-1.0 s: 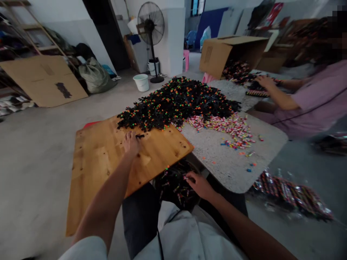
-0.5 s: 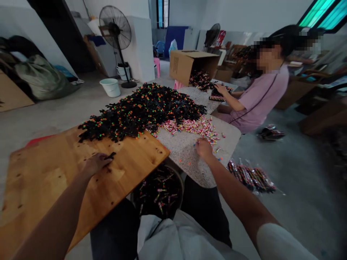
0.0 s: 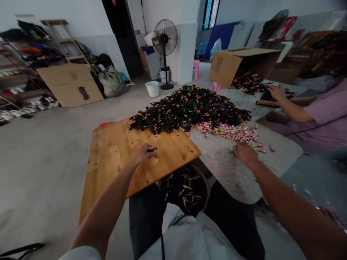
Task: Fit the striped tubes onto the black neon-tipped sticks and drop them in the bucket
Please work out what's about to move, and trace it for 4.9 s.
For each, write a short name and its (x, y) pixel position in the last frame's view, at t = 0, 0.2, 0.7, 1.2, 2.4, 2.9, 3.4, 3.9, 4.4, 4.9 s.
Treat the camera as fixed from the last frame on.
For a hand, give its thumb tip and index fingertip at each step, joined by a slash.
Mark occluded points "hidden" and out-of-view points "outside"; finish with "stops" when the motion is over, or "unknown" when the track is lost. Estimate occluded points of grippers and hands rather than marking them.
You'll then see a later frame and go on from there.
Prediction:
black neon-tipped stick: (161, 150) (169, 154) (182, 160) (182, 165) hidden hidden hidden hidden hidden hidden
pink striped tube: hidden (207, 151) (196, 160) (196, 160) hidden hidden hidden hidden hidden hidden
bunch of black neon-tipped sticks: hidden hidden hidden hidden hidden hidden hidden (169, 152) (181, 153) (182, 153)
pink striped tubes: hidden hidden hidden hidden hidden hidden (212, 156) (204, 156) (197, 164) (195, 166)
right hand: (234, 148)/(235, 148) (206, 153)/(204, 151) (191, 161)/(189, 160) (191, 163)/(190, 164) (235, 146)/(233, 145) (240, 150)/(241, 150) (211, 157)/(213, 158) (203, 160)/(204, 158) (192, 166)/(195, 164) (193, 168)/(193, 165)

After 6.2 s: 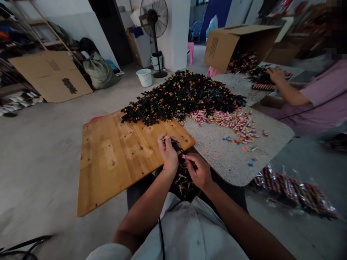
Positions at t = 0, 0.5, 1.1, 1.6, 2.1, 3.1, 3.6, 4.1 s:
bunch of black neon-tipped sticks: (174, 144) (174, 147) (176, 156) hidden hidden hidden hidden hidden
pink striped tubes: (185, 157) (185, 156) (186, 167) hidden hidden hidden hidden hidden
black neon-tipped stick: hidden hidden hidden hidden hidden (177, 130) (182, 144) (183, 147)
pink striped tube: hidden hidden hidden hidden hidden (203, 127) (191, 143) (193, 144)
left hand: (168, 136)/(167, 135) (167, 138)/(167, 139) (173, 147)/(172, 144) (173, 166)/(178, 161) (188, 126)/(188, 128) (178, 134)/(180, 132) (187, 149)/(184, 139) (188, 150)/(186, 141)
right hand: (187, 162)/(183, 159) (187, 163)/(181, 157) (195, 160)/(193, 157) (227, 134)/(227, 131) (203, 125)/(201, 120) (205, 130)/(205, 128) (190, 143)/(189, 144) (192, 144)/(190, 145)

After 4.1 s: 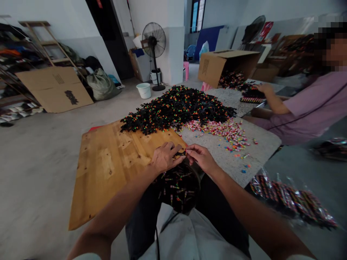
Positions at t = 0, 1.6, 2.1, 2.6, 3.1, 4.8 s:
pink striped tubes: hidden (199, 135) (211, 150) (205, 150) (195, 148) (191, 153)
left hand: (184, 157)/(182, 148) (183, 155)/(181, 159) (181, 130)/(176, 130) (183, 133)/(181, 132) (189, 143)/(190, 143) unknown
right hand: (187, 150)/(186, 152) (200, 135)/(200, 136) (209, 151)/(209, 149) (203, 151)/(203, 148) (194, 148)/(191, 147) (190, 152)/(189, 157)

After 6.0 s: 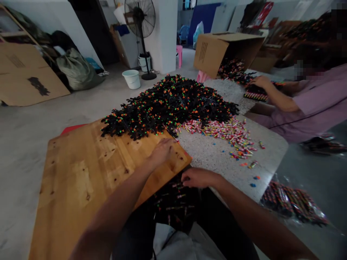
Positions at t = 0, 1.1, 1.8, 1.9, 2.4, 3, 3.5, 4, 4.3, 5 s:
bunch of black neon-tipped sticks: hidden (175, 145) (182, 168) (182, 170) (183, 175) (184, 181) (185, 176) (190, 175) (191, 175) (189, 178)
pink striped tubes: hidden (194, 146) (193, 164) (193, 165) (193, 174) (197, 180) (199, 173) stops
left hand: (173, 149)/(179, 147) (179, 148)/(179, 146) (190, 175)/(187, 171) (191, 177)/(188, 174) (190, 182)/(185, 179) (192, 190)/(185, 184) (194, 183)/(193, 177) (197, 183)/(192, 175) (198, 184)/(193, 175) (199, 186)/(197, 179)
right hand: (184, 182)/(182, 183) (192, 149)/(188, 148) (191, 169)/(187, 164) (192, 170)/(187, 165) (195, 178)/(187, 177) (196, 182)/(190, 181) (199, 176)/(194, 168) (199, 175)/(195, 169) (200, 177)/(194, 172) (199, 177)/(195, 172)

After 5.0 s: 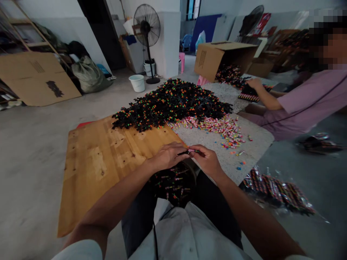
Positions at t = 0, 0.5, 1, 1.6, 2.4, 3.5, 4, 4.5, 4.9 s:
bunch of black neon-tipped sticks: (183, 152) (188, 154) (187, 157) (186, 157) (177, 168) hidden hidden hidden hidden
pink striped tubes: (192, 151) (194, 153) (192, 157) (190, 162) (185, 168) hidden hidden hidden hidden
black neon-tipped stick: hidden hidden hidden hidden hidden hidden (167, 139) (171, 142) (177, 146)
pink striped tube: hidden hidden hidden hidden hidden (184, 134) (185, 141) (188, 144) (190, 146)
left hand: (190, 157)/(189, 155) (192, 160)/(188, 156) (191, 162)/(187, 161) (188, 167)/(185, 164) (182, 172)/(178, 171) (167, 127)/(163, 125) (167, 143)/(164, 141) unknown
right hand: (191, 152)/(188, 150) (192, 155)/(190, 151) (193, 158)/(189, 156) (192, 164)/(185, 163) (185, 162)/(184, 165) (186, 136)/(186, 135) (184, 142)/(185, 143) (186, 145)/(184, 145) (188, 148)/(185, 146)

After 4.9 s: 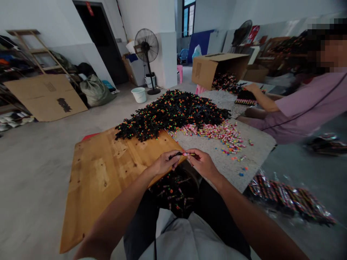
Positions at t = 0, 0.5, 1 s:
black neon-tipped stick: (176, 155) (178, 162) hidden
pink striped tube: (189, 154) (190, 159) (184, 176)
left hand: (181, 157)/(182, 159) (185, 165)/(181, 171) (180, 181)/(179, 179)
right hand: (187, 156)/(184, 154) (188, 160)/(186, 161) (197, 150)/(196, 153)

